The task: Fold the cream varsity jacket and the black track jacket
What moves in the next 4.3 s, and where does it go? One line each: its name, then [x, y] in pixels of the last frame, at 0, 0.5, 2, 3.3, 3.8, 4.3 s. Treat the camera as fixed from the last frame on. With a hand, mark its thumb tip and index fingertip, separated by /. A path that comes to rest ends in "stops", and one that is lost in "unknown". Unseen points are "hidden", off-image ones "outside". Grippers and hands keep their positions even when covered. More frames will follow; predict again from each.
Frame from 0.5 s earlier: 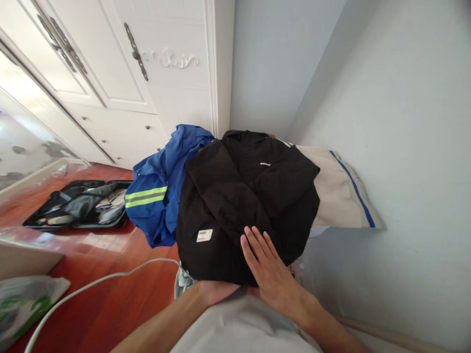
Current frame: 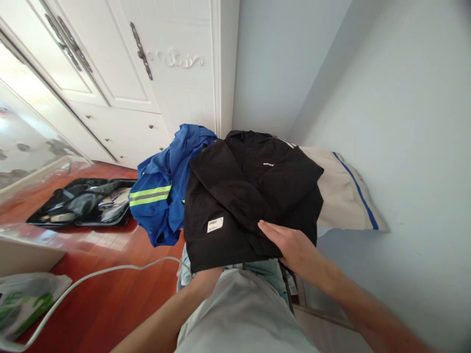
black track jacket: [250, 201] [255, 170] [264, 165] [248, 167] [251, 166] [252, 163]
right hand: [282, 248]/[255, 225] [281, 178]/[273, 182] [319, 179]/[291, 188] [270, 136]/[264, 140] [298, 134]/[294, 141] [307, 144]/[308, 143]

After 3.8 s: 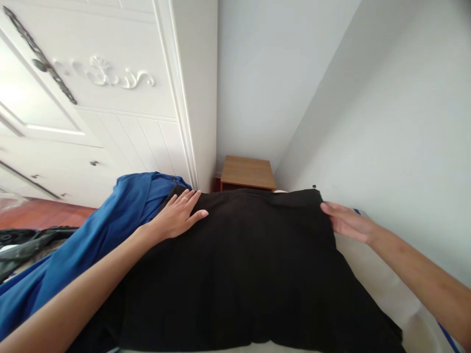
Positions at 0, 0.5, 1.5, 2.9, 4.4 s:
black track jacket: [239, 267] [241, 261] [240, 268] [246, 264] [250, 261]
left hand: [206, 211]/[201, 192] [171, 223]/[171, 205] [110, 337]/[98, 318] [118, 335]/[115, 305] [184, 331]/[175, 316]
right hand: [318, 204]/[309, 209] [334, 224]/[333, 215] [374, 317]/[373, 303] unknown

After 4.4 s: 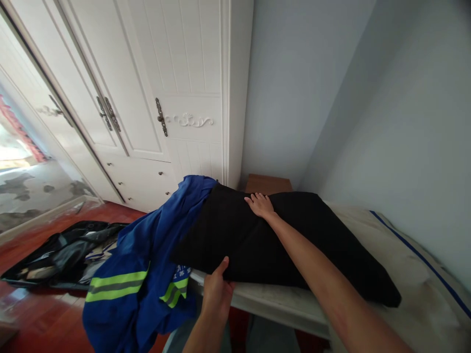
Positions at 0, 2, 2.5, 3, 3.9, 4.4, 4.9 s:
black track jacket: [272, 240] [262, 236] [253, 255] [276, 263] [459, 243] [371, 276] [383, 284]
left hand: [229, 260]/[222, 255] [200, 244]/[202, 235] [189, 260]/[194, 250] [192, 255]/[198, 242] [302, 152]/[312, 153] unknown

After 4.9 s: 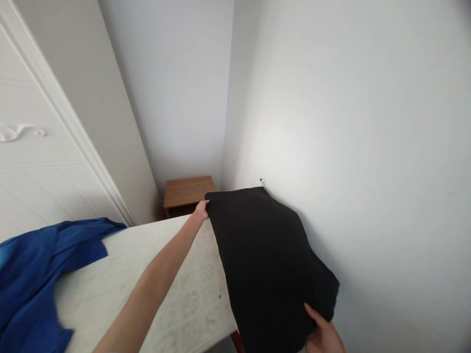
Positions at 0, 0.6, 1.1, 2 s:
black track jacket: [266, 265] [274, 264] [269, 263] [280, 272]
left hand: [210, 195]/[214, 198] [212, 189]/[214, 191] [213, 195]/[206, 190] [260, 289]/[253, 252]
right hand: [306, 297]/[302, 292] [334, 283]/[338, 273] [326, 285]/[315, 279] [322, 324]/outside

